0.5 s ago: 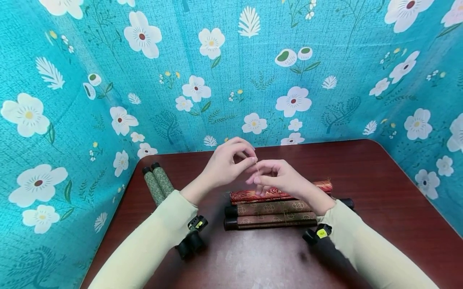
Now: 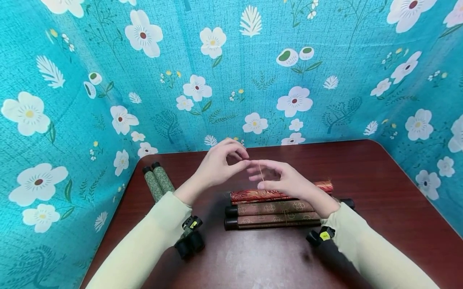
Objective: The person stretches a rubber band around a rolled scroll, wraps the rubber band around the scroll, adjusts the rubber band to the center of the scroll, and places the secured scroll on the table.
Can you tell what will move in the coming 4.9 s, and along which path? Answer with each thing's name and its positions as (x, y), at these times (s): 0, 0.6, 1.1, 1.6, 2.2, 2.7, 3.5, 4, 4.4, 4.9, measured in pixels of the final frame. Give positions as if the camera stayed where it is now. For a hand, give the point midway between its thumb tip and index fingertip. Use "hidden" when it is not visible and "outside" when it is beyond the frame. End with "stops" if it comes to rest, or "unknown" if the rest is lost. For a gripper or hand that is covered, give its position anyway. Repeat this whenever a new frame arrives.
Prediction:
green patterned scroll: (166, 197) (166, 197) (166, 197) (166, 197) (166, 197) (166, 197) (176, 202) (174, 201) (173, 199) (179, 187)
yellow rubber band: (262, 174) (270, 169) (272, 167) (270, 167) (272, 167) (270, 170) stops
left hand: (252, 161) (218, 169) (200, 184) (189, 194) (176, 208) (178, 213) (181, 207) (180, 206) (180, 207) (188, 194)
right hand: (257, 174) (265, 169) (267, 168) (265, 168) (267, 169) (267, 171) stops

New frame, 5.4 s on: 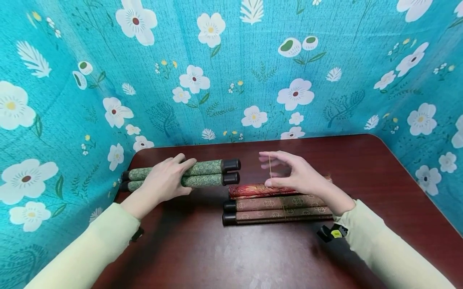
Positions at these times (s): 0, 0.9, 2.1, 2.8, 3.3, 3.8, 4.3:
green patterned scroll: (182, 175) (195, 169) (201, 171) (202, 172) (201, 171) (204, 166) (205, 164)
yellow rubber band: (270, 168) (266, 159) (254, 167) (255, 166) (256, 162) (255, 157) (255, 156)
left hand: (198, 176) (215, 167) (224, 173) (224, 174) (225, 170) (230, 165) (233, 162)
right hand: (266, 169) (263, 160) (252, 168) (252, 165) (261, 155) (254, 164) (253, 160)

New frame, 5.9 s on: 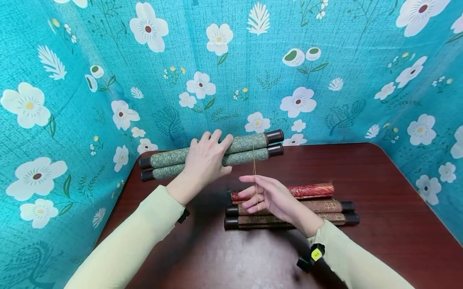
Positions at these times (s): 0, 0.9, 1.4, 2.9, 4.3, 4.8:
green patterned scroll: (213, 156) (211, 158) (209, 162) (212, 173) stops
yellow rubber band: (255, 173) (248, 168) (251, 172) (260, 160) (268, 163) (268, 163)
left hand: (235, 153) (233, 152) (234, 153) (237, 168) (240, 171) (241, 171)
right hand: (249, 178) (262, 170) (259, 176) (263, 167) (269, 168) (269, 165)

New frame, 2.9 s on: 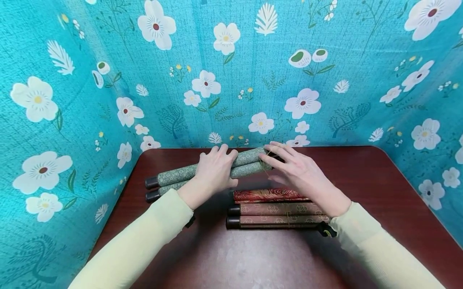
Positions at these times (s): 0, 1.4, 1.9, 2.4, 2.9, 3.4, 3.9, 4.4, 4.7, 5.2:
yellow rubber band: (265, 161) (272, 163) (273, 164) (268, 165) (271, 167) (271, 167) (276, 171) stops
left hand: (241, 168) (244, 171) (245, 171) (244, 171) (247, 173) (245, 173) (245, 175) (243, 173) (246, 173) (248, 175)
right hand: (268, 168) (273, 168) (274, 166) (271, 170) (274, 172) (273, 172) (272, 169) (279, 167) (279, 169) (273, 170)

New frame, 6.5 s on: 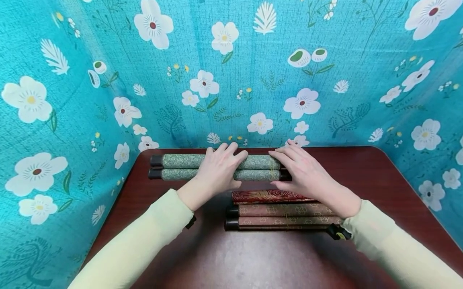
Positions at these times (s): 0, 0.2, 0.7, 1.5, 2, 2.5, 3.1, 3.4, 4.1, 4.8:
green patterned scroll: (221, 168) (223, 167) (228, 165) (228, 165) (236, 157) (245, 154) (250, 155) (250, 154) (252, 157) (255, 162)
yellow rubber band: (272, 168) (273, 168) (275, 165) (276, 165) (283, 159) (292, 157) (298, 158) (297, 157) (296, 160) (298, 166)
left hand: (248, 170) (249, 170) (253, 166) (255, 167) (261, 157) (249, 157) (245, 157) (246, 158) (247, 160) (252, 165)
right hand: (275, 168) (273, 168) (273, 165) (277, 165) (284, 158) (292, 155) (298, 156) (298, 156) (298, 159) (295, 164)

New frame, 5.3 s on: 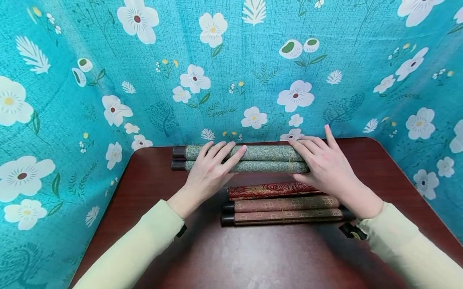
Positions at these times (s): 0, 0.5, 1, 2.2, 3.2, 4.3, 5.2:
right hand: (296, 158) (288, 157) (296, 156) (285, 157) (289, 157) (281, 158) (287, 159)

